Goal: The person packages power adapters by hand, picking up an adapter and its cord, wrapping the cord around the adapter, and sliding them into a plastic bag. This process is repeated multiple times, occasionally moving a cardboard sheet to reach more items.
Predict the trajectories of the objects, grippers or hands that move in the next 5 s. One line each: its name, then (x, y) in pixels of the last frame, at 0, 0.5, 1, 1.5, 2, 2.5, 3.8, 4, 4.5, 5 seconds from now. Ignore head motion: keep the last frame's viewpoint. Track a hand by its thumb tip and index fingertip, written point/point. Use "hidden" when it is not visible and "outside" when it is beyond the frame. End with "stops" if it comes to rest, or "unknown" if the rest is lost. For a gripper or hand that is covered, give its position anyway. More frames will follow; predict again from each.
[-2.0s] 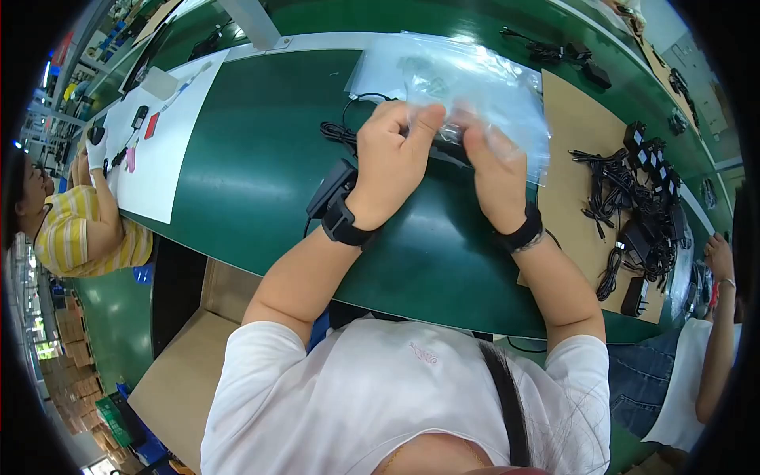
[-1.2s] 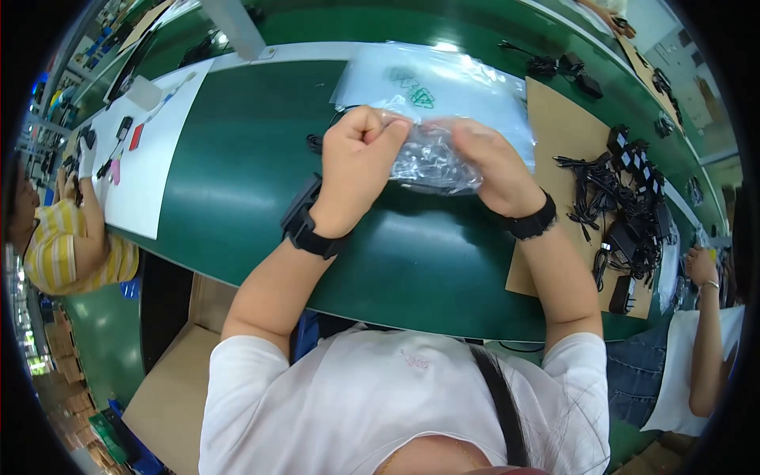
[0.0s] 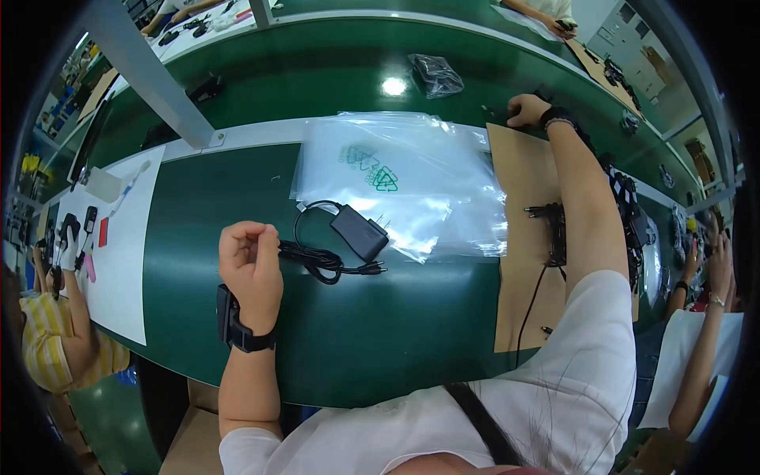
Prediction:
black power adapter with cord: (519, 74) (490, 39) (443, 192) (331, 248) (325, 246) (319, 224) (384, 233) (387, 237) (346, 228) (356, 243)
black power adapter with cord: (538, 123) (538, 123) (538, 123) (516, 117) (613, 80) (572, 157) stops
left hand: (269, 227)/(261, 226) (348, 227)/(356, 224) (416, 196)/(444, 203) (306, 281)/(359, 268) (295, 259)/(348, 282) (321, 273)/(333, 237) (416, 265)/(368, 235) (418, 272)/(379, 241) (400, 272)/(340, 237) (417, 289)/(359, 257)
right hand: (507, 118)/(512, 113) (601, 26)/(586, 27) (512, 410)/(496, 406) (506, 105)/(531, 100) (623, 73)/(615, 65) (571, 165)/(578, 165) (431, 264)/(400, 215) (450, 255)/(393, 213) (452, 306)/(436, 213) (401, 269)/(384, 270)

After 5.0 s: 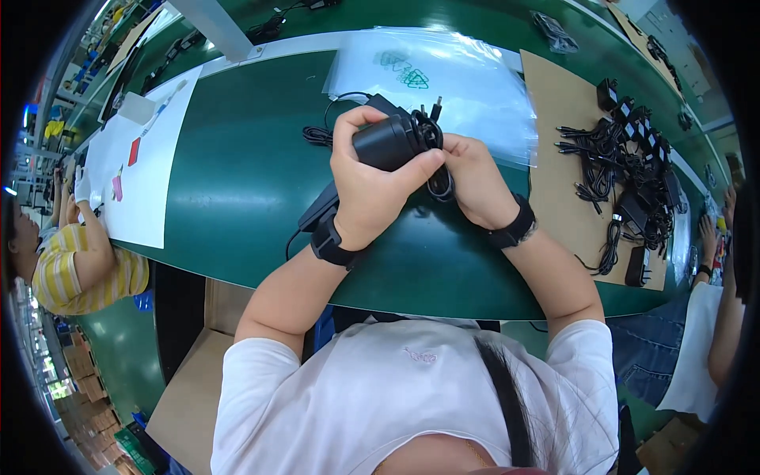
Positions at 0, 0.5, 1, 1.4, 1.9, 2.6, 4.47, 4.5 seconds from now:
black power adapter with cord: (386, 140) (448, 117) (703, 119) (731, 174) (598, 138) (528, 113) (352, 99) (371, 103)
clear plastic bag: hidden hidden (450, 106) (446, 100) (438, 103) (468, 42) (423, 125) (430, 127)
left hand: (440, 156)/(384, 118) (418, 93)/(427, 81) (459, 111)/(456, 108) (456, 92)/(425, 97) (450, 85)/(419, 90) (484, 111)/(466, 111) (430, 133)/(431, 104) (429, 135)/(429, 106)
right hand: (427, 149)/(410, 149) (442, 135)/(454, 104) (688, 108)/(663, 84) (640, 73)/(609, 62) (519, 75)/(512, 70) (482, 98)/(475, 112) (442, 135)/(433, 94) (443, 137)/(432, 97)

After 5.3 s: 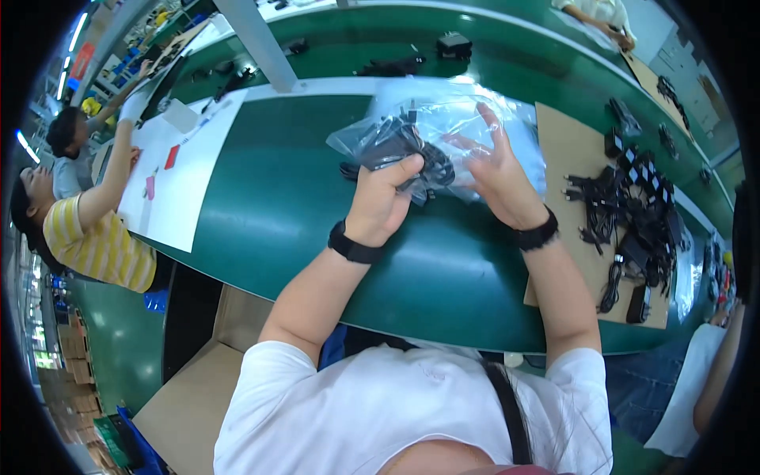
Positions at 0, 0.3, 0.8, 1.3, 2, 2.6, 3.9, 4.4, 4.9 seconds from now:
black power adapter with cord: (386, 147) (387, 156) (432, 161) (439, 184) (514, 93) (582, 93) stops
clear plastic bag: (418, 145) (423, 142) (465, 150) (445, 171) (512, 91) (582, 93) stops
black power adapter with cord: (454, 46) (454, 46) (454, 46) (454, 46) (454, 46) (454, 46) (493, 70) (615, 34) (649, 138)
left hand: (418, 160)/(413, 132) (419, 163)/(412, 134) (447, 171)/(415, 122) (429, 164)/(429, 167) (436, 165)/(441, 142) (458, 76)/(494, 131) (309, 125)/(351, 157) (477, 309)/(475, 351) (577, 461)/outside
right hand: (474, 162)/(473, 113) (516, 125)/(507, 102) (486, 143)/(473, 137) (459, 157)/(441, 159) (525, 94)/(517, 81) (473, 52)/(478, 47) (511, 65)/(515, 65) (646, 32)/(644, 31) (666, 165)/(662, 167)

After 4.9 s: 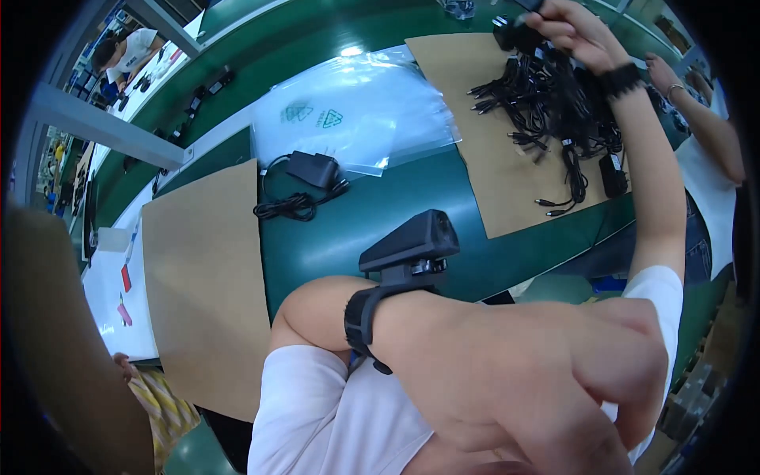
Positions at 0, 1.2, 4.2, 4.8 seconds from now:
black power adapter with cord: (530, 5) (486, 39) (481, 54) (481, 54)
black power adapter with cord: hidden hidden (289, 54) (288, 31)
left hand: outside (637, 363)/(664, 311) unknown
right hand: (569, 27)/(566, 31) (488, 40)/(487, 28) unknown

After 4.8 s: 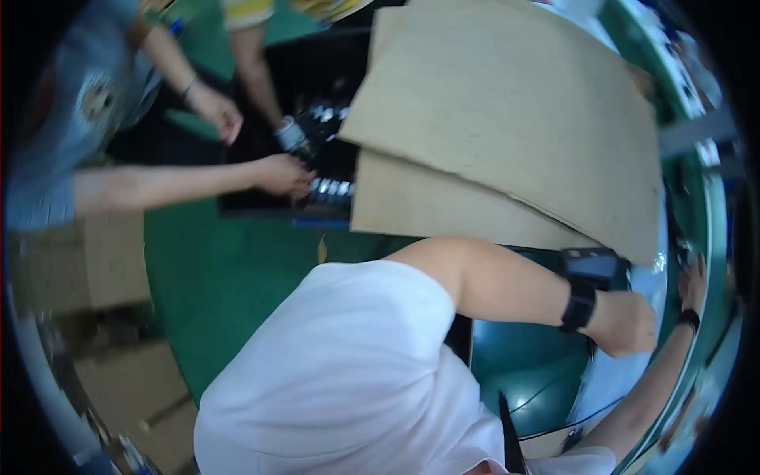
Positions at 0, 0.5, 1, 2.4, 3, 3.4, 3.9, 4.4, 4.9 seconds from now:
black power adapter with cord: (685, 260) (692, 253) (707, 306) (635, 472) (680, 309) (614, 328) (611, 324) (596, 330) (614, 326)
black power adapter with cord: hidden hidden (681, 297) (606, 407) stops
left hand: (636, 342)/(638, 335) (636, 309)/(639, 301) (625, 300)/(624, 297) (619, 416)/(602, 419) (707, 296)/(700, 301) (617, 362)/(626, 337) (607, 365)/(624, 331) (600, 384)/(632, 356) (611, 372)/(628, 335)
right hand: (694, 258)/(696, 249) (706, 250)/(704, 251) (721, 315)/(720, 310) outside (576, 424)/(612, 367) (616, 363)/(622, 342) (589, 362)/(626, 345) (606, 368)/(608, 353) (599, 375)/(621, 360)

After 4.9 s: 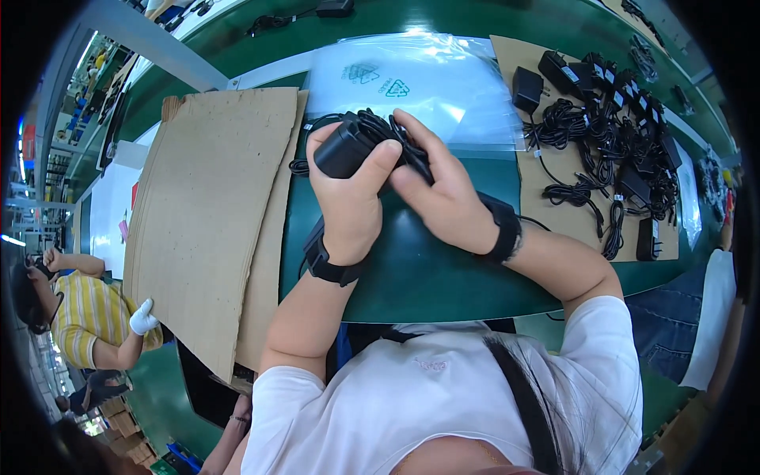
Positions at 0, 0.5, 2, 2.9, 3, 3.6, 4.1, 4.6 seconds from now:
black power adapter with cord: (346, 148) (597, 41) (419, 117) (414, 85) (424, 89) (371, 113) (342, 125) (360, 135)
clear plastic bag: hidden (428, 99) (412, 111) (433, 89) (441, 99) (402, 125) (363, 133) (390, 130)
left hand: (397, 147)/(353, 124) (456, 119)/(425, 82) (410, 74)/(397, 82) (392, 28)/(391, 41) (393, 53)/(409, 61) (414, 128)/(409, 102) (390, 131)/(375, 105) (402, 138)/(383, 117)
right hand: (405, 163)/(400, 117) (575, 27)/(555, 20) (432, 133)/(418, 86) (438, 97)/(439, 58) (441, 101)/(448, 59) (409, 148)/(409, 84) (431, 126)/(426, 104) (431, 113)/(421, 129)

